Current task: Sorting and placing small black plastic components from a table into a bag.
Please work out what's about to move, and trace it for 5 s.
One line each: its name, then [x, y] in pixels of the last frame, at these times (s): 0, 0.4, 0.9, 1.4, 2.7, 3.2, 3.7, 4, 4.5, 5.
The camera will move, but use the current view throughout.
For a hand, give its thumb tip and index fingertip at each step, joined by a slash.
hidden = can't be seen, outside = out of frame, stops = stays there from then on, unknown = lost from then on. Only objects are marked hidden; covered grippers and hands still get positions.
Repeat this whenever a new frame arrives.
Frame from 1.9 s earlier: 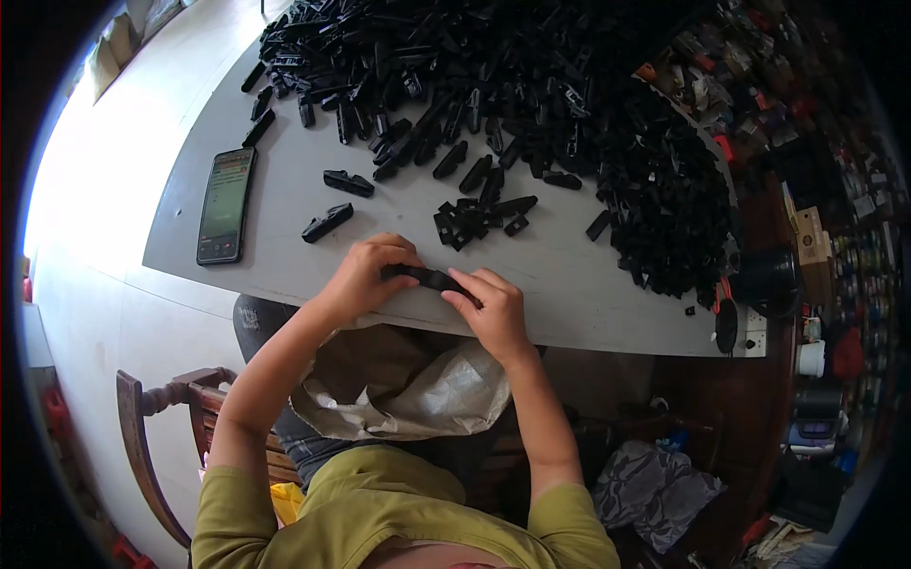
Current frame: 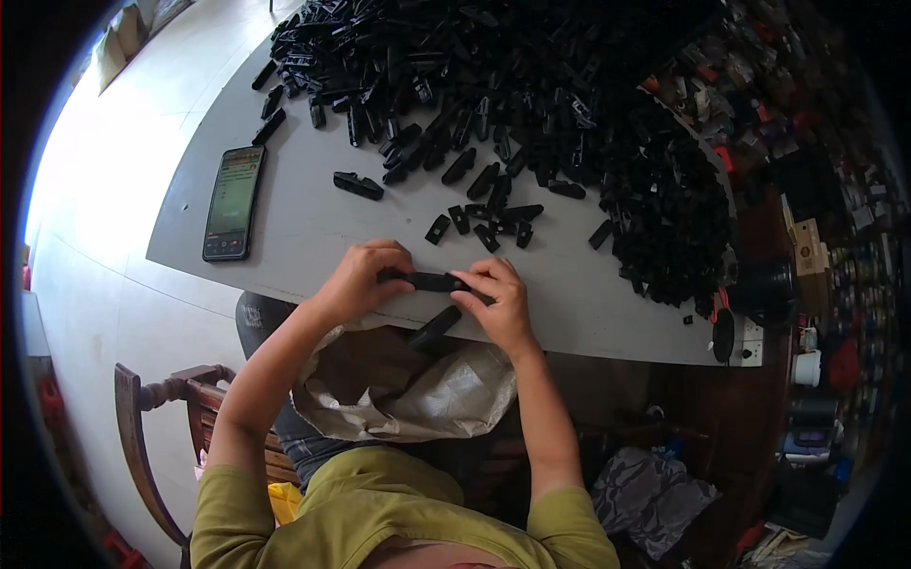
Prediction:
long black plastic clip: [420, 280] [426, 317] [426, 317] [426, 317] hidden hidden hidden hidden hidden hidden
long black plastic clip: [359, 185] [359, 185] [405, 238] [432, 260] [444, 316] stops
long black plastic clip: hidden hidden hidden hidden [454, 276] [447, 281] [450, 297] stops
long black plastic clip: hidden hidden hidden hidden [412, 195] [412, 195] [422, 185] [440, 215] [445, 259] [438, 304]
small black plastic insert: [437, 229] [437, 229] [460, 260] [472, 270] hidden hidden hidden hidden hidden hidden
small black plastic insert: hidden hidden hidden hidden [498, 257] [478, 285] hidden hidden hidden hidden
small black plastic insert: hidden hidden hidden hidden hidden hidden [495, 228] [507, 251] [481, 270] hidden
left hand: [407, 290]/[405, 272] [395, 283]/[404, 261] [386, 260]/[404, 240] [415, 270]/[422, 252] [419, 275]/[446, 252] [424, 283]/[438, 263] [419, 207]/[415, 185] [433, 230]/[437, 207] [424, 263]/[430, 248] [471, 187]/[476, 179]
right hand: [454, 296]/[455, 270] [443, 268]/[434, 242] [456, 269]/[450, 236] [463, 277]/[468, 254] [487, 262]/[485, 237] [466, 290]/[469, 266] [494, 239]/[500, 227] [505, 251]/[502, 232] [468, 277]/[471, 253] [470, 232]/[472, 217]

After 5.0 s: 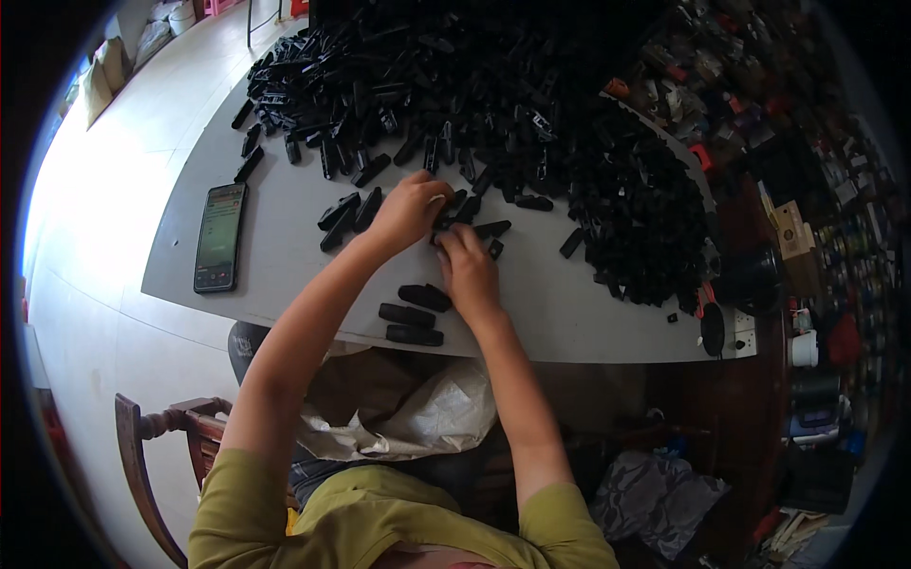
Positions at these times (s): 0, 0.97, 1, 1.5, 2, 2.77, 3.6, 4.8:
long black plastic clip: [450, 206] [421, 276] [421, 281] [442, 305] stops
long black plastic clip: [467, 211] [467, 211] [467, 211] [463, 216] [438, 274] hidden hidden hidden
long black plastic clip: [491, 229] [491, 229] [491, 229] [491, 229] [491, 229] [494, 232] [450, 266] [443, 301]
small black plastic insert: [495, 249] [495, 249] [495, 249] [495, 249] [495, 249] [506, 253] [481, 277] hidden
left hand: [440, 211]/[444, 203] [406, 287]/[420, 271] [406, 289]/[421, 273] [451, 214]/[469, 200] [421, 286]/[429, 270] [481, 244]/[496, 222] [440, 274]/[451, 259] [415, 260]/[421, 242]
right hand: [442, 254]/[442, 239] [443, 295]/[443, 273] [439, 296]/[439, 274] [470, 274]/[473, 253] [454, 284]/[465, 267] [500, 259]/[513, 242] [466, 285]/[475, 269] [453, 267]/[458, 248]

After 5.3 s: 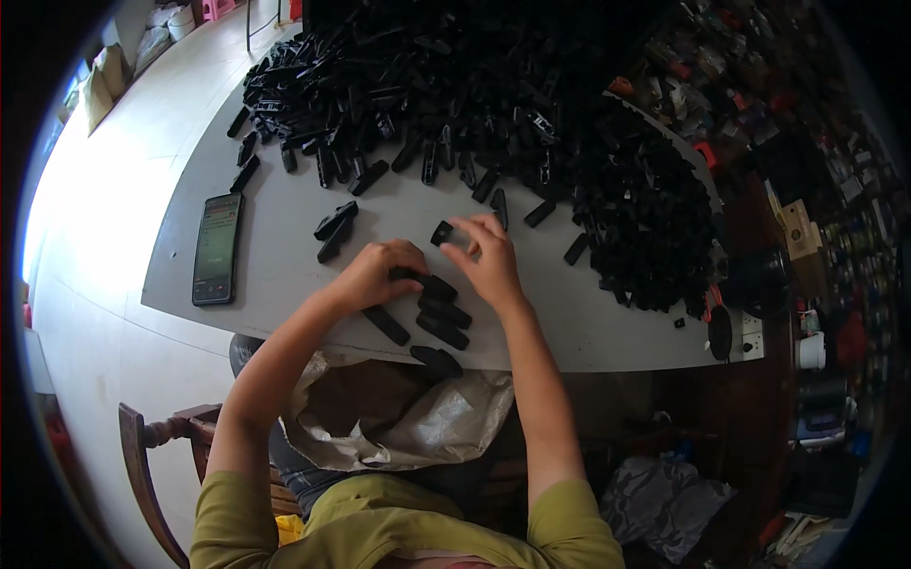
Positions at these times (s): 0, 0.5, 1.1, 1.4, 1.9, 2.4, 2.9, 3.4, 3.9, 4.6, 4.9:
long black plastic clip: [335, 242] [362, 231] [408, 251] [419, 256] hidden hidden hidden hidden hidden hidden hidden
small black plastic insert: [443, 233] [446, 237] [454, 258] hidden hidden hidden hidden hidden hidden hidden hidden
left hand: [415, 289]/[422, 271] [360, 243]/[359, 220] [401, 259]/[407, 243] [405, 263]/[411, 244] [396, 336]/[401, 325] [357, 396]/[364, 391] [421, 274]/[436, 249] [474, 296]/[494, 269] [472, 304]/[501, 275] [400, 319]/[417, 281] [399, 324]/[403, 293]
right hand: [442, 251]/[448, 231] [452, 241]/[439, 226] [444, 262]/[449, 243] [437, 270]/[439, 250] [412, 350]/[406, 316] [624, 263]/[645, 252] [568, 196]/[594, 178] [551, 142]/[578, 128] [495, 177]/[520, 152] [487, 229]/[507, 193] [497, 264]/[520, 235]

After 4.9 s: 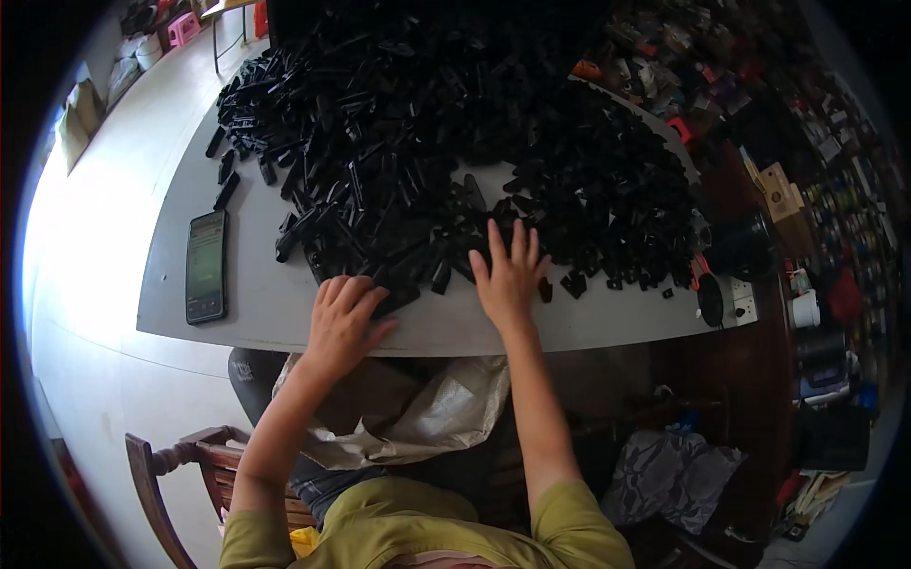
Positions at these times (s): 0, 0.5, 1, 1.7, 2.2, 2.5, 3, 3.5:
long black plastic clip: hidden [409, 307] [399, 305] [397, 339] [407, 339] [404, 351] hidden hidden
long black plastic clip: hidden hidden hidden hidden hidden hidden [380, 290] [391, 336]
small black plastic insert: hidden hidden hidden [426, 336] [447, 337] hidden hidden hidden
left hand: [386, 321]/[386, 290] [396, 326]/[395, 301] [400, 345]/[399, 322] [393, 351]/[394, 330] [393, 352]/[397, 333] [394, 365]/[397, 345] [371, 314]/[362, 289] [382, 344]/[382, 325]
right hand: [475, 253]/[494, 222] [428, 289]/[440, 281] [456, 294]/[465, 271] [429, 345]/[426, 326] [436, 353]/[435, 330] [416, 352]/[416, 328] [412, 300]/[423, 289] [416, 341]/[419, 321]

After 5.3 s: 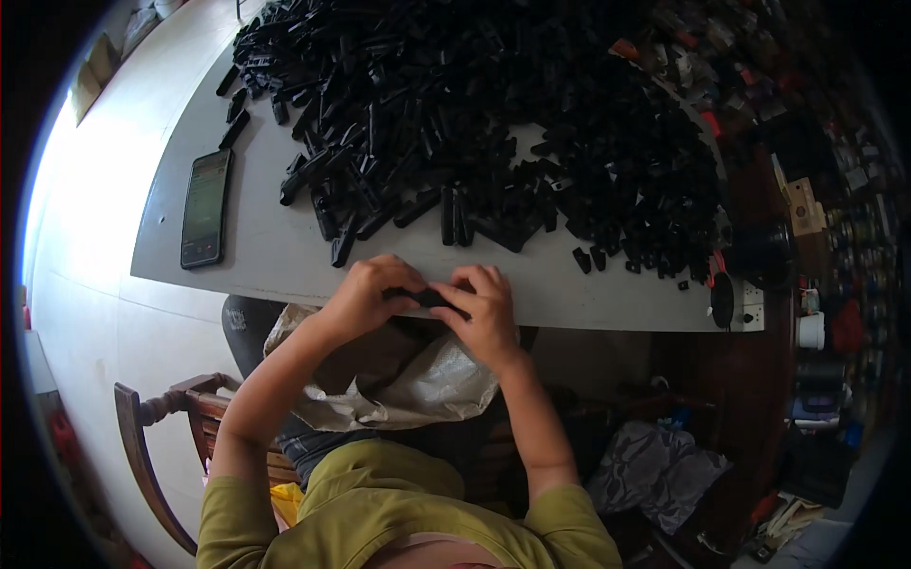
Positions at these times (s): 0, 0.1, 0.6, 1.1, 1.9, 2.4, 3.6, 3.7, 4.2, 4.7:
long black plastic clip: [461, 218] [461, 218] [462, 236] [432, 261] [444, 339] hidden hidden hidden hidden hidden
long black plastic clip: [447, 216] [447, 216] [447, 216] [447, 216] [447, 216] [450, 259] hidden hidden hidden hidden
long black plastic clip: [497, 235] [497, 235] [497, 235] [497, 235] [497, 235] [497, 235] [497, 235] [497, 235] [491, 251] [437, 273]
small black plastic insert: [582, 260] [582, 260] [584, 265] [493, 273] hidden hidden hidden hidden hidden hidden
small black plastic insert: hidden hidden hidden [603, 265] [599, 268] [528, 273] hidden hidden hidden hidden
left hand: [410, 309]/[418, 289] [410, 315]/[426, 298] [438, 242]/[460, 220] [430, 272]/[430, 242] [414, 271]/[435, 258] [446, 270]/[452, 242] [426, 297]/[428, 280] [426, 302]/[430, 285] [467, 253]/[486, 229] [424, 287]/[428, 267]
right hand: [437, 312]/[435, 283] [473, 300]/[479, 275] [578, 260]/[579, 246] [479, 276]/[485, 261] [574, 264]/[587, 263] [516, 276]/[527, 257] [455, 306]/[459, 281] [456, 302]/[460, 279] [527, 250]/[529, 230] [511, 256]/[515, 236]

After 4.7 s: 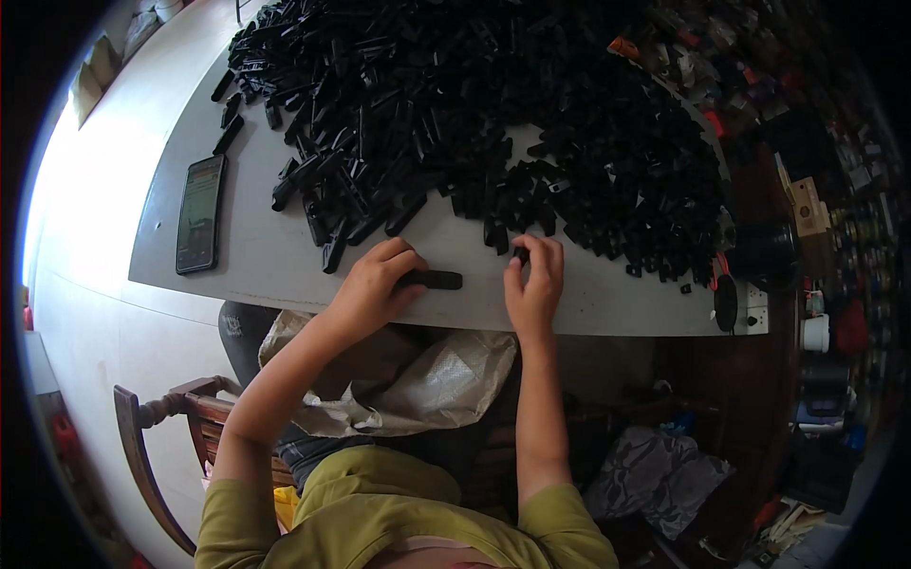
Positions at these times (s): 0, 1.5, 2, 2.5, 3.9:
long black plastic clip: [406, 213] [437, 259] [415, 288] [428, 293] [436, 282]
small black plastic insert: hidden [515, 271] [451, 291] [478, 296] [475, 282]
left hand: [417, 292]/[421, 272] [416, 274]/[423, 257] [416, 304]/[417, 283] [421, 307]/[421, 287] [428, 299]/[426, 281]
right hand: [507, 260]/[511, 239] [502, 260]/[505, 251] [437, 297]/[442, 271] [457, 305]/[465, 279] [457, 291]/[458, 267]

